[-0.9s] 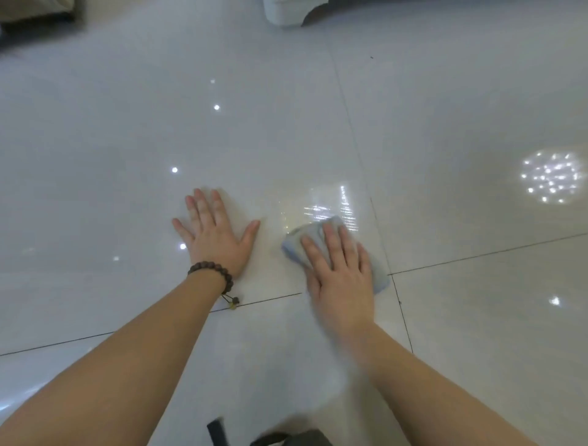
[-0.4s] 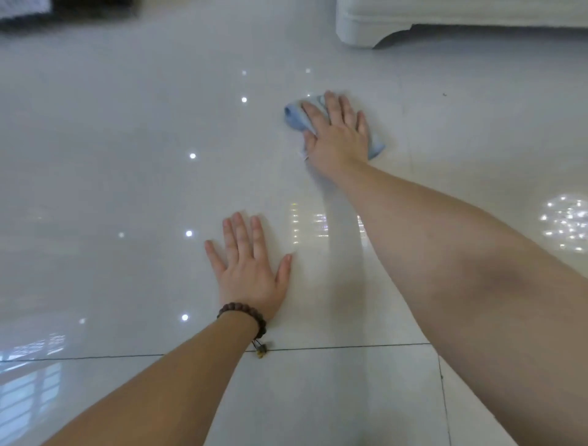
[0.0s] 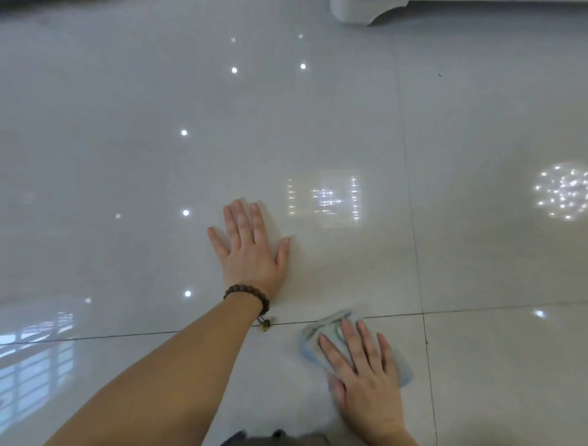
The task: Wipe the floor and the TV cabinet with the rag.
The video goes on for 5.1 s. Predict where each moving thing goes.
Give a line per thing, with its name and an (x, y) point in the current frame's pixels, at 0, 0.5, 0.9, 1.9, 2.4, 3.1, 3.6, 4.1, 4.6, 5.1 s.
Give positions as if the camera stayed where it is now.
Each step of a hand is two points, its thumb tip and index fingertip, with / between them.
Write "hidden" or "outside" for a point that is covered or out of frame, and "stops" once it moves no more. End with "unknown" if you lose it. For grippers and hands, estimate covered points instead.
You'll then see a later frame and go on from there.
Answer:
light blue-grey rag: (353, 351) (384, 330) (441, 352) hidden hidden hidden hidden hidden hidden hidden
right hand: (332, 372)/(323, 333) (363, 345)/(357, 312) (414, 355)/(422, 321) unknown

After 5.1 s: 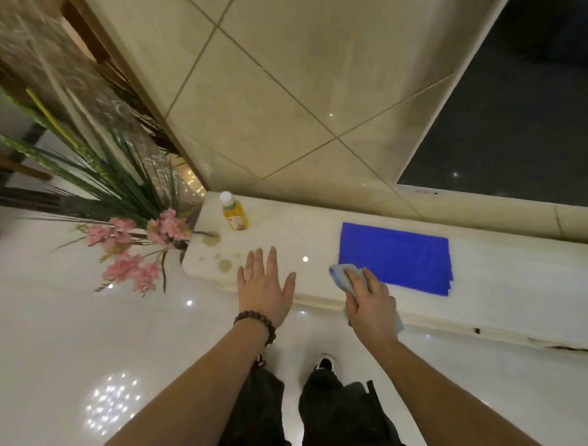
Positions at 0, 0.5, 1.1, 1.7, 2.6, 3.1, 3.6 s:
light blue-grey rag: (356, 287) (306, 246) (279, 243) (294, 243) (300, 246) (306, 241) (307, 241)
left hand: (290, 269)/(270, 244) (263, 237)/(255, 217) (255, 251)/(248, 239) (280, 247)/(274, 232) (281, 251)/(278, 236) (285, 244)/(285, 230) (301, 247)/(294, 225)
right hand: (348, 293)/(350, 271) (300, 248)/(306, 233) (267, 246)/(276, 236) (323, 235)/(321, 235) (331, 238)/(336, 233) (338, 234)/(343, 226) (306, 249)/(321, 234)

